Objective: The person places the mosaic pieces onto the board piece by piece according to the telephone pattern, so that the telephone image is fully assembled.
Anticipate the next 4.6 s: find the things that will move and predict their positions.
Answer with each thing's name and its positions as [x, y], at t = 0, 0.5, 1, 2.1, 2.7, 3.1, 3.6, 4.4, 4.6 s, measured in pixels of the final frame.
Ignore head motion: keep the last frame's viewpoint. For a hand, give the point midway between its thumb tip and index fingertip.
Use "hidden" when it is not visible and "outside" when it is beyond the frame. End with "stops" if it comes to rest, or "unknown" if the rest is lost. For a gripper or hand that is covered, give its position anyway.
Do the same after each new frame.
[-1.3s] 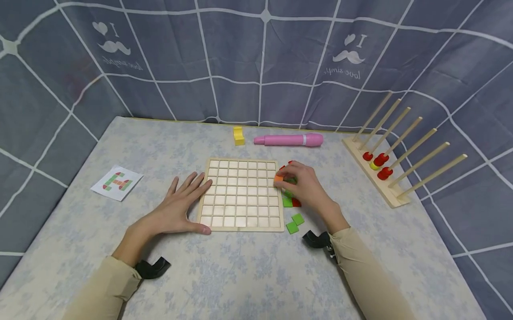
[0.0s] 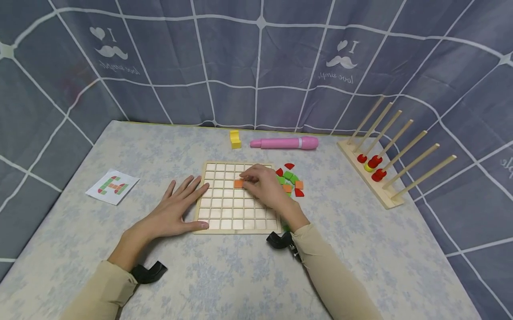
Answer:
red quarter-circle tile: [289, 166] [289, 166] [286, 167] [263, 175] [257, 177] stops
right hand: [238, 181] [279, 163] [284, 166] [260, 172] [253, 176] [272, 166] [276, 172] [275, 172] [273, 166]

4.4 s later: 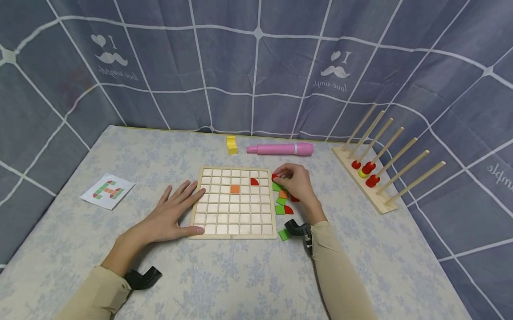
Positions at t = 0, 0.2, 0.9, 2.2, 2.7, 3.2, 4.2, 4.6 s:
red quarter-circle tile: [275, 177] [274, 170] [217, 177] stops
green square tile: [283, 181] [283, 181] [283, 181] [283, 181] [283, 182] [282, 182] [275, 180] [257, 189]
right hand: [271, 177] [269, 170] [212, 174] [213, 181] [254, 176] [278, 178] [270, 181] [252, 190]

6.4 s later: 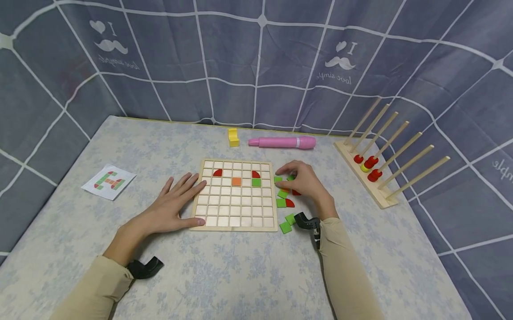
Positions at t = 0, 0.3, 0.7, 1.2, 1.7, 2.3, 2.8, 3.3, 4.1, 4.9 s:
green square tile: [278, 180] [279, 178] [260, 171] [230, 170] stops
orange square tile: hidden hidden hidden [297, 184] [297, 184] [297, 184] [297, 183] [297, 183] [276, 179] [236, 187]
right hand: [274, 179] [275, 178] [255, 173] [225, 171] [221, 173] [237, 170] [276, 172] [294, 183] [273, 176] [232, 184]

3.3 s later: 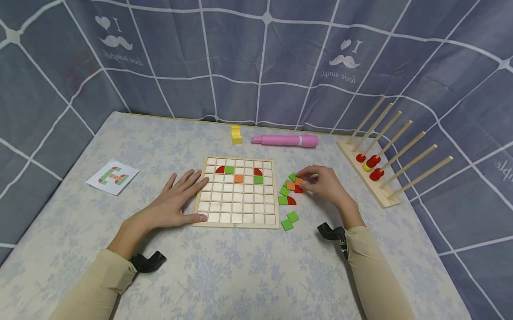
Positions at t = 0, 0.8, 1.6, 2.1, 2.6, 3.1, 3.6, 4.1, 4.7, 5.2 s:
orange square tile: [299, 181] [278, 177] [238, 185] stops
orange square tile: [290, 186] [290, 186] [290, 186] [290, 186] [290, 186] [289, 185] [289, 185] [279, 182] [246, 193] [237, 197]
right hand: [296, 181] [275, 174] [234, 181] [234, 189] [232, 191] [254, 187] [285, 186] [275, 184] [240, 196] [235, 200]

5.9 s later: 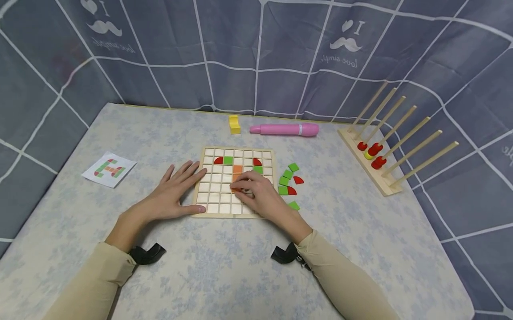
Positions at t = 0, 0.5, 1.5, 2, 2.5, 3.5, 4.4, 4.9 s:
green square tile: [293, 167] [293, 167] [293, 167] [266, 154] [238, 160] stops
right hand: [230, 192] [245, 180] [290, 166] [260, 154] [234, 159] [232, 160] [232, 158] [256, 155]

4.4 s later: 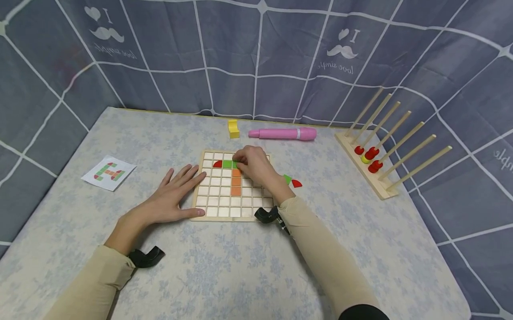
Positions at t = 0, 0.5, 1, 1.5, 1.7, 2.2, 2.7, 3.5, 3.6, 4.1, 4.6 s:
green square tile: [288, 179] [288, 179] [288, 179] [287, 177] [285, 170] [256, 160] [247, 165] stops
right hand: [231, 162] [255, 159] [283, 175] [285, 177] [282, 171] [254, 162] [244, 166] [271, 169] [275, 172] [277, 183] [278, 185]

